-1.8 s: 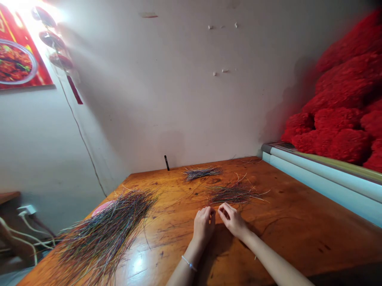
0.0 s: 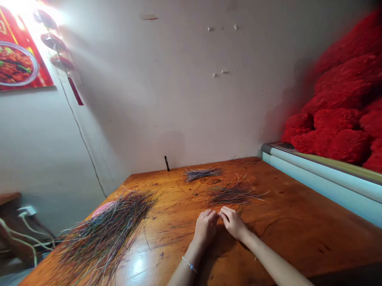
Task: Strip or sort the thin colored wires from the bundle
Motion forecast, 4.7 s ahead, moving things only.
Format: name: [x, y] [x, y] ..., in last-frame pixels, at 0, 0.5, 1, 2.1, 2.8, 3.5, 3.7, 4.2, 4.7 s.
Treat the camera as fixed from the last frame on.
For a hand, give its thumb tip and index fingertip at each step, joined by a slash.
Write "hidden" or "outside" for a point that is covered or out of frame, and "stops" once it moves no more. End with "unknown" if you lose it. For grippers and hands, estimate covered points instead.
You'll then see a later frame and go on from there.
thin dark wire: [217, 214] [218, 213] [217, 212] [216, 213] [217, 213] [217, 213] [218, 213] [213, 206] hidden
left hand: [215, 216]/[217, 221] [216, 217]/[218, 222] [215, 216]/[217, 221] [214, 216]/[217, 219] [214, 215]/[216, 219] [215, 215]/[217, 218] [215, 215]/[217, 219] [207, 208]/[209, 210] [161, 207]/[163, 203]
right hand: [221, 213]/[222, 221] [220, 213]/[223, 222] [220, 211]/[221, 219] [222, 215]/[219, 217] [220, 213]/[219, 217] [221, 212]/[221, 219] [221, 212]/[221, 220] [221, 211]/[219, 214] [224, 216]/[218, 215]

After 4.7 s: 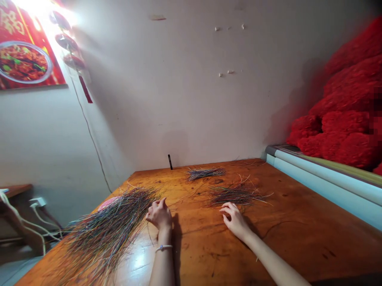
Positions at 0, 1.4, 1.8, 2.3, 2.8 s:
thin greenish wire: hidden [213, 207] [214, 208] [216, 215] [216, 217]
left hand: [164, 203]/[166, 199] [209, 212]/[214, 208] [210, 213]/[215, 211] [215, 219]/[219, 218] [221, 219]/[221, 217]
right hand: [225, 215]/[219, 214] [226, 219]/[217, 220] [224, 219]/[217, 222] [222, 216]/[216, 219] [220, 219]/[216, 219]

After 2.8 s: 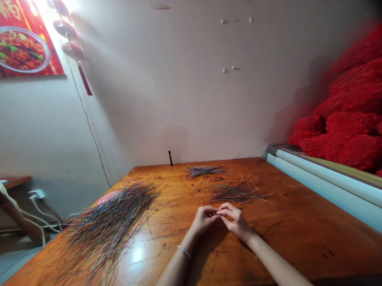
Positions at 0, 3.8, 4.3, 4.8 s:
thin greenish wire: [216, 214] [205, 202] stops
left hand: [221, 216]/[222, 214] [204, 201]/[207, 202] stops

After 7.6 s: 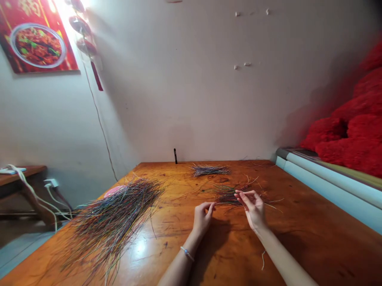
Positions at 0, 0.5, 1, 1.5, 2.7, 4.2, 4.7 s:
thin greenish wire: [215, 203] [224, 208] [223, 206] [223, 203] [223, 206] stops
left hand: [215, 205]/[217, 205] [222, 209]/[225, 210] [221, 207]/[223, 208] stops
right hand: [242, 196]/[244, 196] [227, 213]/[230, 214] [229, 206]/[226, 211] [234, 202]/[229, 202] [228, 207]/[227, 208] [227, 212]/[225, 214] [228, 212]/[225, 213]

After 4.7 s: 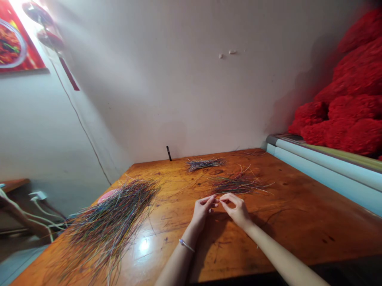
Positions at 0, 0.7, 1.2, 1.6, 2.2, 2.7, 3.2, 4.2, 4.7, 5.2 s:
left hand: [215, 198]/[217, 197] [215, 198]/[218, 198] [216, 199]/[219, 199] [217, 200]/[218, 199] [214, 199]/[212, 197] [215, 198]/[217, 200] [217, 200]/[218, 204] [216, 199]/[218, 200] stops

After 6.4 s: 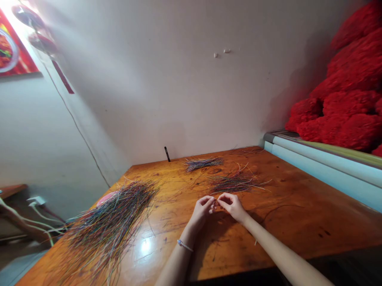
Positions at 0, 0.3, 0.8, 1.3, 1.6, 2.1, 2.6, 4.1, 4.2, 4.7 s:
thin greenish wire: [214, 206] [214, 208] [212, 216] [216, 222] [217, 221] [210, 218] [211, 219] [216, 200] [211, 219] [217, 203]
left hand: [215, 199]/[216, 202] [216, 200]/[217, 203] [217, 203]/[218, 200] [217, 202]/[219, 201] [217, 202]/[219, 201] [218, 203]/[218, 201] [217, 202]/[219, 208] [216, 201]/[219, 198] [218, 203]/[219, 199] [220, 205]/[219, 202]

